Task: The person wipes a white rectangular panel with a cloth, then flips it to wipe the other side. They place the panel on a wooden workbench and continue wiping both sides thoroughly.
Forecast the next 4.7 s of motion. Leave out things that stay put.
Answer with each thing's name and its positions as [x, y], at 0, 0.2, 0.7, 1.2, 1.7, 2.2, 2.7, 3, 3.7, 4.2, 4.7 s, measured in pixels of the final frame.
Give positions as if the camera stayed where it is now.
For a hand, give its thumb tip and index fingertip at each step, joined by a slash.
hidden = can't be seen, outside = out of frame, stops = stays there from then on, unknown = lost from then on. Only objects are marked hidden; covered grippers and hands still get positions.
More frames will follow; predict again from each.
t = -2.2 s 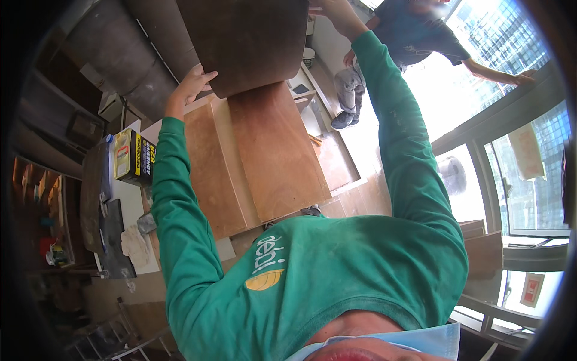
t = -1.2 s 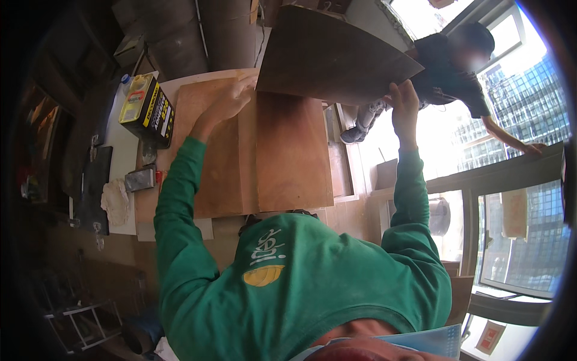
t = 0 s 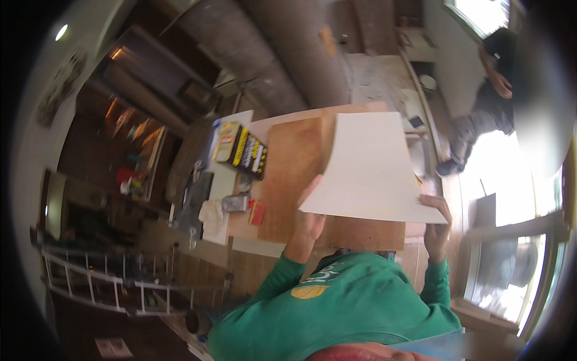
white laminate sheet with dark brown back: [370, 168] [363, 176] [365, 182] [361, 188] [365, 189] [373, 194] [371, 200] [372, 198] [373, 187] [376, 190] [374, 196]
left hand: [312, 185]/[323, 175] [315, 190]/[325, 181] [313, 195]/[326, 192] [320, 216]/[322, 194] [320, 211]/[330, 192] [309, 222]/[320, 206] [309, 226]/[312, 218] [323, 221]/[325, 214] [342, 221]/[338, 215] [343, 221]/[338, 217] [338, 221]/[332, 224]
right hand: [427, 209]/[424, 202] [429, 209]/[425, 200] [428, 210]/[424, 201] [422, 216]/[420, 204] [431, 215]/[430, 197] [416, 223]/[406, 220] [398, 238]/[399, 226] [406, 232]/[406, 221] [414, 229]/[413, 219] [414, 229]/[415, 221] [408, 229]/[411, 222]

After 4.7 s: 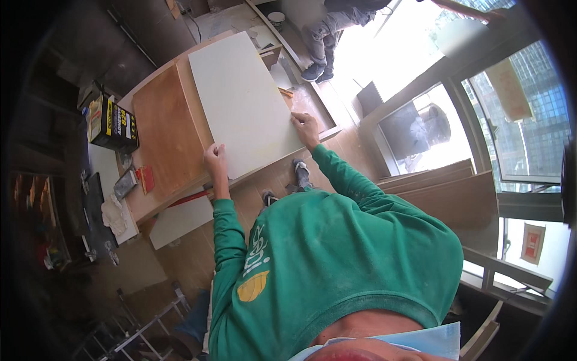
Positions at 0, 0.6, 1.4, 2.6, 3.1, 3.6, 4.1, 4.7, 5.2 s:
white laminate sheet with dark brown back: [245, 104] [242, 101] [238, 98] [234, 102] [232, 109] [232, 109] [231, 109] [239, 100] [235, 104]
left hand: [222, 145]/[218, 151] [218, 146]/[215, 149] [245, 136]/[232, 124] [240, 125]/[214, 130] unknown
right hand: [292, 118]/[292, 113] [286, 120]/[287, 116] [268, 131]/[263, 113] [202, 80]/[202, 63] [202, 80]/[201, 63] [197, 78]/[196, 61] [196, 88]/[193, 70] [213, 82]/[209, 63] [211, 83]/[207, 64]

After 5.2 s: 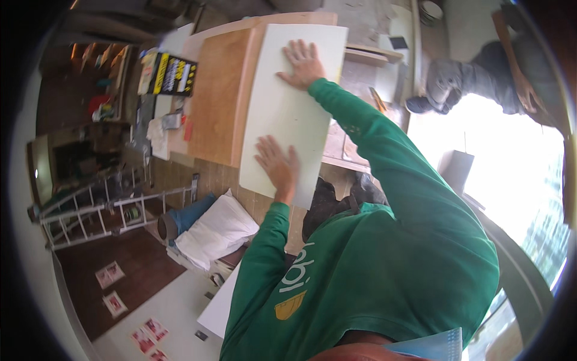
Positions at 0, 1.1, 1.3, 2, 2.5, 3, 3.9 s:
white laminate sheet with dark brown back: [290, 112] [288, 111] [289, 98] [282, 110] [292, 102] [296, 105] [278, 114]
crumpled off-white cloth: [157, 135] [157, 135] [157, 135] [157, 135] [157, 135] [154, 154] [307, 126]
left hand: [290, 147]/[267, 136] [287, 154]/[259, 154] [291, 142]/[262, 140] [286, 163]/[268, 144] [183, 136]/[177, 132] [153, 166]/[156, 158] [252, 176]/[245, 173]
right hand: [280, 72]/[287, 46] [332, 68]/[336, 73] [331, 54]/[335, 57] [273, 120]/[274, 93] [285, 109]/[292, 85] [289, 107]/[303, 88] [301, 117]/[308, 101]

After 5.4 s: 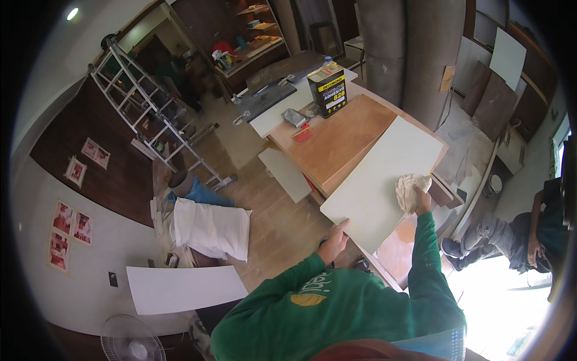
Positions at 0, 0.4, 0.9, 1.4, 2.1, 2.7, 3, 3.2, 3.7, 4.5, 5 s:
white laminate sheet with dark brown back: [383, 180] [383, 182] [382, 184] [386, 192] [388, 189] [385, 194] [385, 194] [384, 193] [382, 192] [381, 196] [389, 195]
crumpled off-white cloth: [411, 191] [408, 196] [411, 197] [409, 215] [372, 199] [396, 155] [397, 149] [392, 150] [406, 137] [407, 143] [419, 155]
left hand: [346, 219]/[347, 217] [345, 216]/[350, 214] [346, 211]/[350, 211] [331, 205]/[340, 207] [361, 189]/[356, 177] [362, 198]/[351, 178] [362, 194]/[354, 174] stops
right hand: [415, 185]/[415, 186] [412, 189]/[415, 187] [420, 191]/[418, 190] [414, 208]/[414, 209] [368, 196]/[378, 187] [383, 156]/[398, 144] [392, 145]/[402, 134] [386, 150]/[396, 139] [402, 134]/[411, 124] [406, 145]/[408, 131] [412, 151]/[415, 141]

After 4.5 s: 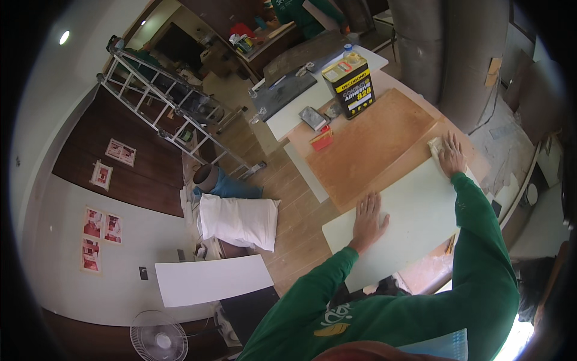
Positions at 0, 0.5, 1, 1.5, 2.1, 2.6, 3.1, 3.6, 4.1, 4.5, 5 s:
white laminate sheet with dark brown back: [406, 221] [418, 217] [416, 218] [413, 215] [402, 224] [411, 231] [416, 230] [405, 230] [396, 232] [410, 222] [412, 222]
crumpled off-white cloth: [444, 153] [457, 169] [459, 186] [448, 195] [389, 192] [395, 207] [394, 208] [416, 187] [447, 157] [380, 231] [372, 231]
left hand: [388, 216]/[378, 193] [385, 215]/[377, 193] [383, 217]/[376, 195] [385, 215]/[376, 193] [379, 211]/[370, 193] [359, 243]/[365, 243] [363, 244]/[370, 245] [353, 240]/[359, 241] [343, 236]/[353, 240] [350, 231]/[361, 234] [350, 230]/[364, 235]
right hand: [442, 156]/[446, 139] [448, 166]/[453, 153] [448, 188]/[454, 165] [439, 203]/[441, 177] [383, 195]/[391, 172] [391, 211]/[398, 191] [390, 213]/[395, 191] [413, 193]/[417, 169] [438, 154]/[450, 140] [372, 235]/[382, 213] [361, 241]/[372, 218]

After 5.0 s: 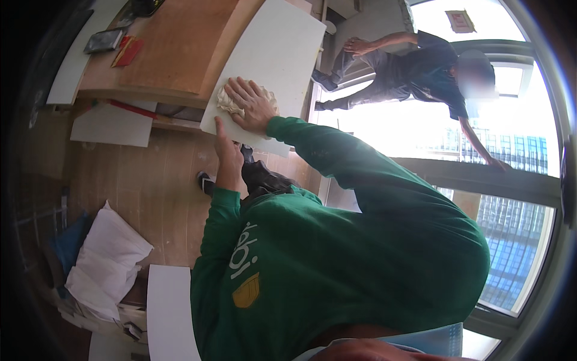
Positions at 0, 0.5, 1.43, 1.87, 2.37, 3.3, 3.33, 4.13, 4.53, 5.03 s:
crumpled off-white cloth: [242, 99] [288, 76] [267, 116] [317, 70] [302, 105] [278, 124] [278, 120] [286, 81] [286, 69] [281, 84]
left hand: [217, 119]/[228, 117] [197, 133]/[184, 130] [238, 76]/[237, 69] [244, 71]/[242, 68] [246, 71]/[243, 67] [245, 72]/[244, 67] [245, 72]/[244, 67] [247, 73]/[245, 68] stops
right hand: [237, 118]/[233, 88] [277, 78]/[289, 59] [257, 119]/[255, 90] [314, 65]/[313, 58] [296, 103]/[294, 99] [272, 122]/[270, 117] [273, 119]/[270, 114] [280, 78]/[275, 77] [280, 69]/[277, 68] [275, 93]/[273, 80]

